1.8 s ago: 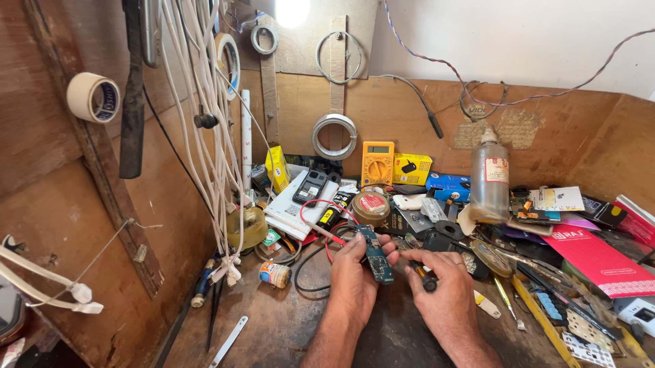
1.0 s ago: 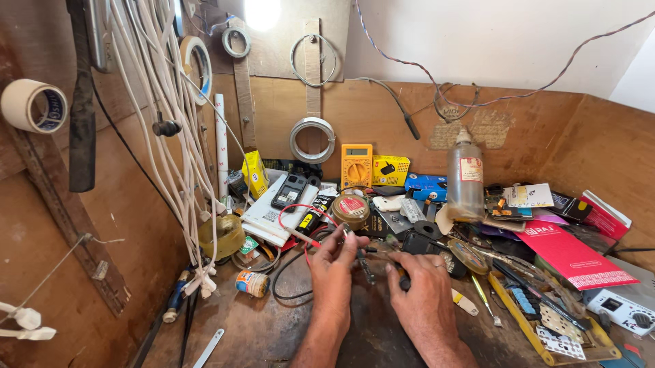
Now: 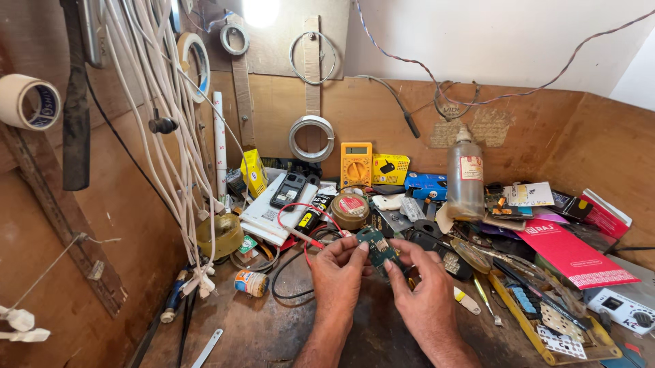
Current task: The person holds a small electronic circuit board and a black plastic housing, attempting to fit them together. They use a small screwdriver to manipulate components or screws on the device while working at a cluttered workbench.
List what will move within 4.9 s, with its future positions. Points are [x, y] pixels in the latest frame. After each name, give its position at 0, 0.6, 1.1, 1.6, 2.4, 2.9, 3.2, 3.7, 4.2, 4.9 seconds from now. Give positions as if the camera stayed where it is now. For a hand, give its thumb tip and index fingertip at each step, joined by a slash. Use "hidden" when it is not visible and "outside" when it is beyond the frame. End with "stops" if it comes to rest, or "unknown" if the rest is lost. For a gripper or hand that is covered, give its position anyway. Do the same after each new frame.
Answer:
green circuit board: [380, 250] [386, 266] [387, 268] [387, 269] [377, 257] [368, 249] [393, 258] [411, 251] [457, 241] [461, 238]
black plastic phone back cover: [440, 254] [428, 248] [428, 250] [427, 251] [426, 246] [429, 263] [428, 266] [425, 271] stops
left hand: [363, 243]/[364, 242] [369, 251]/[364, 242] [370, 253]/[365, 242] [371, 253]/[365, 242] [360, 245]/[355, 235] [349, 244]/[344, 233] [374, 247]/[370, 237] [375, 246]/[374, 240] [416, 237]/[405, 234] [435, 256]/[408, 240]
right hand: [388, 266]/[396, 244] [420, 264]/[442, 239] [420, 267]/[439, 243] [416, 268]/[438, 249] [410, 258]/[435, 250] [408, 255]/[409, 247] [387, 278]/[397, 239] [401, 265]/[414, 242] [441, 245]/[466, 236] [446, 241]/[471, 231]

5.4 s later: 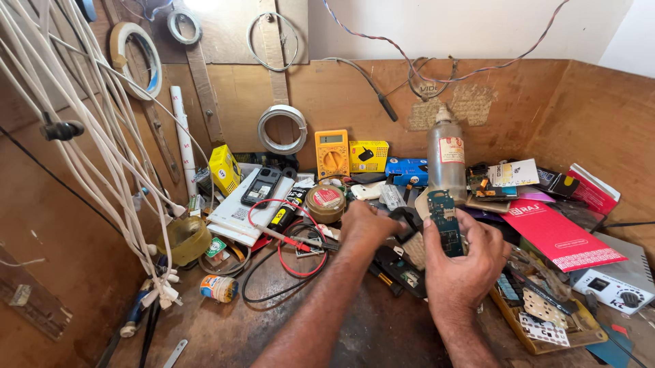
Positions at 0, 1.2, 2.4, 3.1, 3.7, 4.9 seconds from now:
green circuit board: [446, 223] [356, 253] [348, 252] [337, 248] stops
phone front housing with keypad: [409, 235] [330, 246] [317, 246] [312, 247] [320, 255] hidden
left hand: [404, 228]/[382, 222] [315, 229]/[338, 233] [326, 230]/[331, 226] [332, 249]/[317, 221] [316, 226]/[321, 215] [357, 258]/[325, 213]
right hand: [430, 225]/[456, 215] [347, 263]/[357, 235] [347, 283]/[358, 239] [351, 280]/[358, 242] [352, 277]/[353, 247] [410, 273]/[429, 257]

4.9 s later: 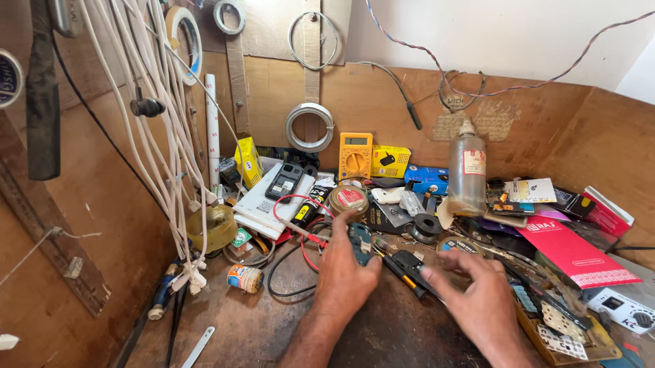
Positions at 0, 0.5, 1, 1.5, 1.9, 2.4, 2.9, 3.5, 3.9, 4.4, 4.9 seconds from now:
green circuit board: [360, 243] [372, 248] [344, 226] [347, 242] [347, 236] [347, 235] [344, 233] [340, 231] [339, 232] [332, 231] [354, 232]
small silver metal shield plate: hidden hidden hidden hidden hidden [374, 236] [377, 231] [373, 232] [372, 231] [379, 226] [390, 224]
left hand: [378, 254]/[350, 207] [381, 257]/[362, 211] [361, 231]/[335, 204] [367, 229]/[358, 226] [369, 229]/[361, 228] [368, 234]/[357, 226] [367, 232]/[356, 218] [363, 230]/[349, 222] [362, 231]/[349, 225] [321, 214]/[330, 220] [352, 225]/[336, 213]
right hand: [425, 273]/[443, 260] [429, 282]/[440, 266] [422, 263]/[419, 250] [425, 265]/[421, 249] [431, 250]/[438, 246] [383, 250]/[384, 235] [383, 236]/[385, 221] [370, 249]/[380, 220] [370, 249]/[378, 219] [377, 241]/[387, 219] [387, 237]/[398, 215]

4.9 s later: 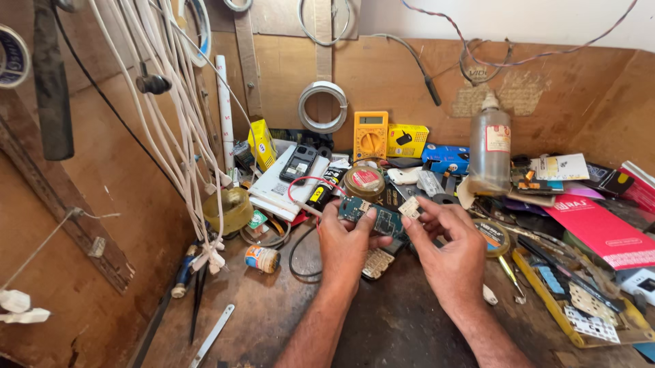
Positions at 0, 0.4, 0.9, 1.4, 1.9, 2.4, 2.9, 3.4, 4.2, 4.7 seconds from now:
small silver metal shield plate: [410, 208] [394, 225] stops
left hand: [371, 210]/[354, 197] [368, 222]/[358, 196] [372, 223]/[361, 192] [372, 223]/[362, 192] [373, 221]/[363, 191] [373, 221]/[363, 191] [373, 222]/[364, 191] [374, 221]/[364, 191] [375, 222]/[365, 192] [383, 224]/[368, 196]
right hand: [408, 221]/[419, 198] [393, 238]/[401, 216] [393, 241]/[397, 216] stops

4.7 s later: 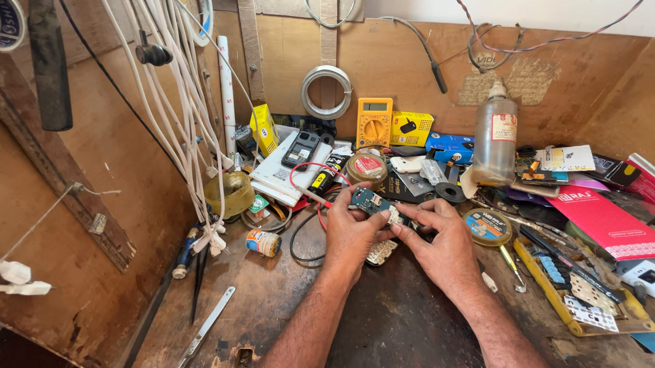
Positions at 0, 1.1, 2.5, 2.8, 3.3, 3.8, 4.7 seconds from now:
green circuit board: [381, 208] [374, 208] [372, 206] [371, 206] [380, 199] [386, 201] [397, 201]
left hand: [386, 213]/[371, 184] [383, 213]/[368, 189] [385, 211]/[364, 189] [384, 214]/[363, 190] [371, 193]/[377, 183] [378, 195]/[380, 177] [389, 198]/[391, 182]

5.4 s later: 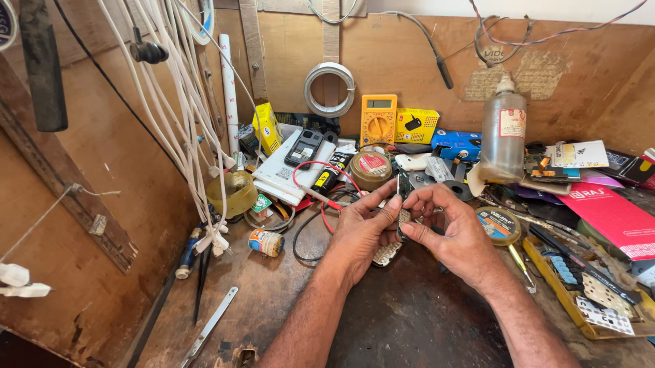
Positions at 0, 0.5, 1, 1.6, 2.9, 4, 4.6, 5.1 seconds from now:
left hand: [397, 200]/[399, 184] [380, 193]/[388, 180] [391, 196]/[391, 182] [392, 200]/[397, 181] [394, 200]/[398, 183] [402, 204]/[407, 191] [401, 207]/[404, 192] [391, 199]/[398, 194]
right hand: [402, 230]/[407, 208] [416, 210]/[418, 203] [405, 225]/[409, 210] [404, 228]/[413, 214] [411, 225]/[422, 217] [414, 220]/[418, 214] [413, 220]/[429, 215] [419, 209]/[424, 197]

